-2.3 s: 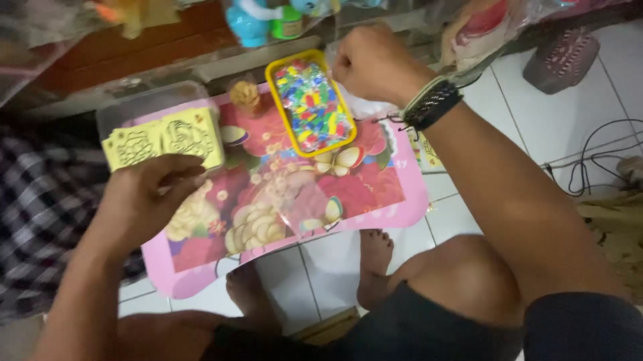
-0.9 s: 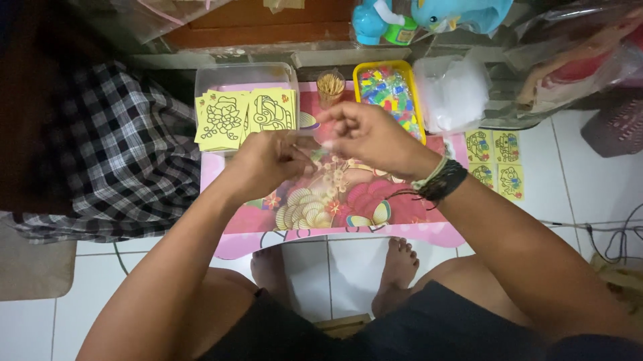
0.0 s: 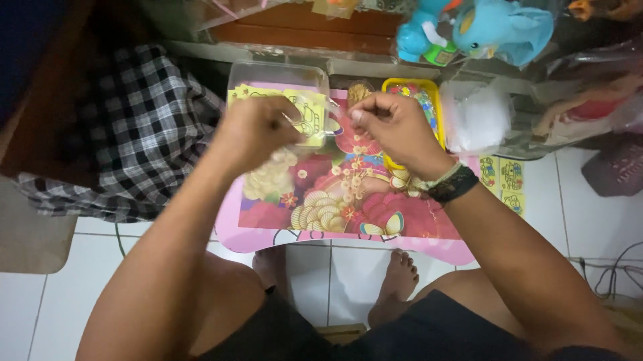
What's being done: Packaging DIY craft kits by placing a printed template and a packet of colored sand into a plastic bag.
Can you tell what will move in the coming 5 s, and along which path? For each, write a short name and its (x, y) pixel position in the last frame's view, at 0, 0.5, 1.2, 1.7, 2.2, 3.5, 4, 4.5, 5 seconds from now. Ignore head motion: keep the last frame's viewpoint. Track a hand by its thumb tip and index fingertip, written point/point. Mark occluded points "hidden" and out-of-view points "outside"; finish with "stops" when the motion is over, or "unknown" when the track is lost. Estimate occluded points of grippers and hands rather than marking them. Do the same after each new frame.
clear plastic bag: (320, 118) (242, 95) (241, 99) (242, 99) (245, 99) (340, 155) (353, 152) (354, 151) (348, 153)
yellow car template card: (305, 115) (301, 114) (302, 115) (299, 120) (300, 117) (381, 117) (357, 146) (347, 160) (340, 164)
left hand: (294, 144)/(298, 121) (242, 116)/(232, 95) (241, 116)/(232, 92) (242, 117)/(233, 93) (245, 118)/(241, 95) (339, 152)/(340, 138) (341, 159)/(345, 148) (346, 153)/(349, 136) (347, 154)/(354, 124)
right hand: (354, 115)/(351, 112) (299, 131)/(307, 85) (312, 98)/(314, 90) (316, 98)/(287, 88) (313, 104)/(301, 95) (398, 107)/(402, 97) (375, 132)/(361, 119) (362, 140)/(351, 126) (369, 150)/(368, 145)

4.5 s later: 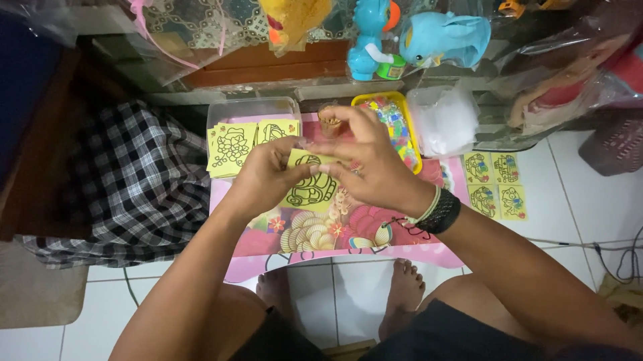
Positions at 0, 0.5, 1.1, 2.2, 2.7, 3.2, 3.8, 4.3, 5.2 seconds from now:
clear plastic bag: (313, 172) (312, 174) (309, 148) (305, 149) (304, 149) (317, 153) (324, 158) (324, 160) (323, 155)
yellow car template card: (311, 180) (307, 185) (304, 164) (299, 162) (299, 162) (313, 166) stops
colored sand packet: hidden hidden hidden hidden (398, 122) (374, 121) (351, 139) (362, 152) (365, 130)
left hand: (314, 173)/(316, 156) (314, 174)/(317, 145) (302, 176)/(295, 158) (296, 173)/(288, 158) (298, 174)/(291, 155) (306, 177)/(298, 165) (311, 187)/(311, 160) (313, 184)/(311, 156) (311, 182)/(306, 157)
right hand: (321, 161)/(309, 149) (334, 167)/(333, 163) (390, 134)/(387, 131) (397, 143)/(397, 145) (420, 120)/(410, 114) (386, 126)/(382, 117) (369, 146)/(367, 139) (371, 164)/(362, 164) (374, 127)/(374, 119)

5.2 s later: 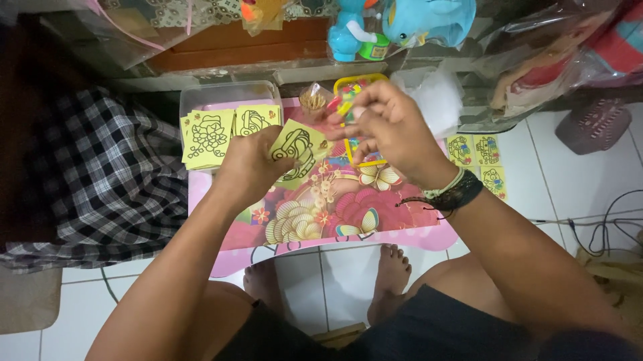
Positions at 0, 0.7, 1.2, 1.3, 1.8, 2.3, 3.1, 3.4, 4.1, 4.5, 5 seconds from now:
clear plastic bag: (304, 140) (312, 156) (312, 161) (311, 162) (309, 157) (217, 95) (225, 96) (228, 96) (265, 110) (295, 128) (302, 131)
yellow car template card: (298, 153) (306, 165) (308, 168) (306, 170) (306, 165) (215, 114) (222, 116) (225, 116) (260, 125) (288, 140) (299, 144)
colored sand packet: (347, 112) (324, 157) (325, 155) (324, 155) (312, 178) (234, 125) (233, 130) (235, 130) (268, 140) (297, 155) (306, 157)
wooden toothpick: hidden hidden hidden hidden hidden hidden hidden hidden (346, 61) (331, 117) hidden
left hand: (292, 170)/(286, 143) (302, 181)/(301, 156) (303, 156)/(296, 172) (303, 153)/(300, 171) (297, 154)/(304, 161) (203, 111)/(204, 126) (202, 114)/(202, 125) (203, 114)/(204, 124) (245, 123)/(236, 137) (278, 139)/(259, 154) (289, 142)/(269, 160)
right hand: (357, 110)/(356, 101) (339, 151)/(329, 147) (335, 141)/(327, 148) (332, 130)/(325, 146) (329, 143)/(323, 148) (329, 88)/(325, 86) (320, 84)/(317, 87) (319, 86)/(319, 89) (375, 48)/(377, 45) (356, 93)/(360, 94) (328, 100)/(328, 114)

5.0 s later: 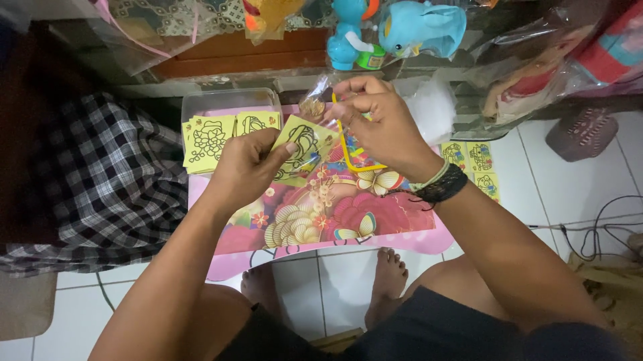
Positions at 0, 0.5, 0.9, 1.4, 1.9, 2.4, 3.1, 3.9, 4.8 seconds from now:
clear plastic bag: (305, 138) (310, 148) (304, 147) (303, 152) (305, 152) (304, 153) (313, 147) (503, 164) (449, 152)
yellow car template card: (301, 150) (310, 152) (304, 151) (303, 158) (305, 157) (305, 155) (313, 147) (503, 164) (449, 152)
colored sand packet: (308, 163) (320, 161) (307, 162) (306, 170) (309, 167) (308, 164) (320, 154) (500, 170) hidden
left hand: (292, 149)/(273, 166) (295, 141)/(305, 149) (285, 140)/(298, 145) (268, 120)/(287, 105) (281, 141)/(294, 127) (291, 151)/(294, 118) (289, 140)/(288, 137) (302, 128)/(297, 113) unknown
right hand: (331, 109)/(330, 122) (317, 128)/(319, 127) (320, 125)/(335, 71) (325, 125)/(319, 128) (327, 123)/(324, 103) (322, 140)/(320, 117) (328, 130)/(330, 118) (522, 159)/(534, 156) (444, 153)/(450, 149)

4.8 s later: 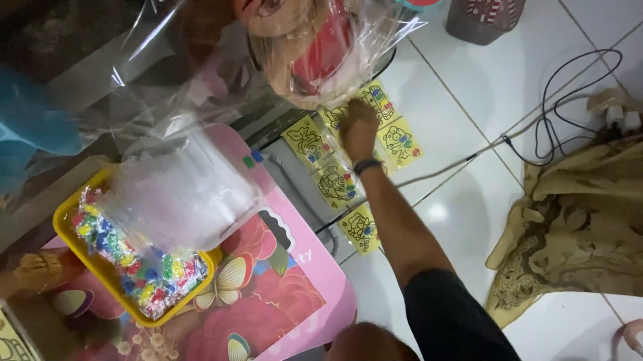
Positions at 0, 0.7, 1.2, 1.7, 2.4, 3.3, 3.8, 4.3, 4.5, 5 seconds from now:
clear plastic bag: (344, 113) (335, 120) (326, 124) hidden hidden hidden hidden hidden hidden hidden
yellow car template card: (344, 113) (335, 120) (326, 124) hidden hidden hidden hidden hidden hidden hidden
clear plastic bag: hidden hidden hidden hidden (216, 141) (112, 331) (169, 287) (143, 286) (134, 317) (118, 353)
clear plastic bag: hidden hidden hidden hidden hidden outside (155, 346) (215, 323) (211, 335) (211, 335)
right hand: (339, 119)/(343, 108) (327, 152)/(336, 137) (328, 150)/(326, 142) (237, 140)/(241, 132) (238, 130)/(229, 118) (127, 293)/(136, 290) (166, 259)/(158, 259) (136, 269)/(154, 277) (132, 299)/(147, 302) (117, 346)/(119, 332)

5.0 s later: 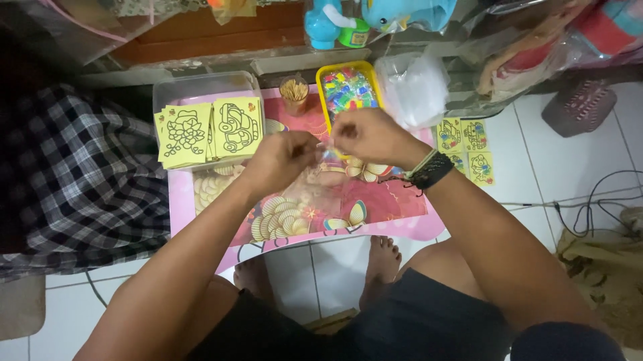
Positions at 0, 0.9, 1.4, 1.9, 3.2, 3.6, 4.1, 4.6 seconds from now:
clear plastic bag: (323, 155) (316, 161) (300, 143) (266, 138) (145, 115) (158, 114) (265, 150) (265, 165)
yellow car template card: (237, 127) (237, 127) (237, 127) (237, 127) (244, 125) (254, 102) (304, 69) (297, 124)
left hand: (314, 158)/(320, 150) (311, 158)/(316, 147) (293, 153)/(289, 136) (271, 161)/(274, 115) (134, 139)/(125, 116) (155, 139)/(146, 120) (255, 156)/(254, 139) (261, 162)/(261, 98)
right hand: (335, 148)/(335, 142) (328, 129)/(325, 122) (316, 134)/(309, 134) (302, 152)/(283, 146) (250, 136)/(252, 93) (273, 95)/(274, 87) (335, 70)/(341, 73) (326, 113)/(328, 116)

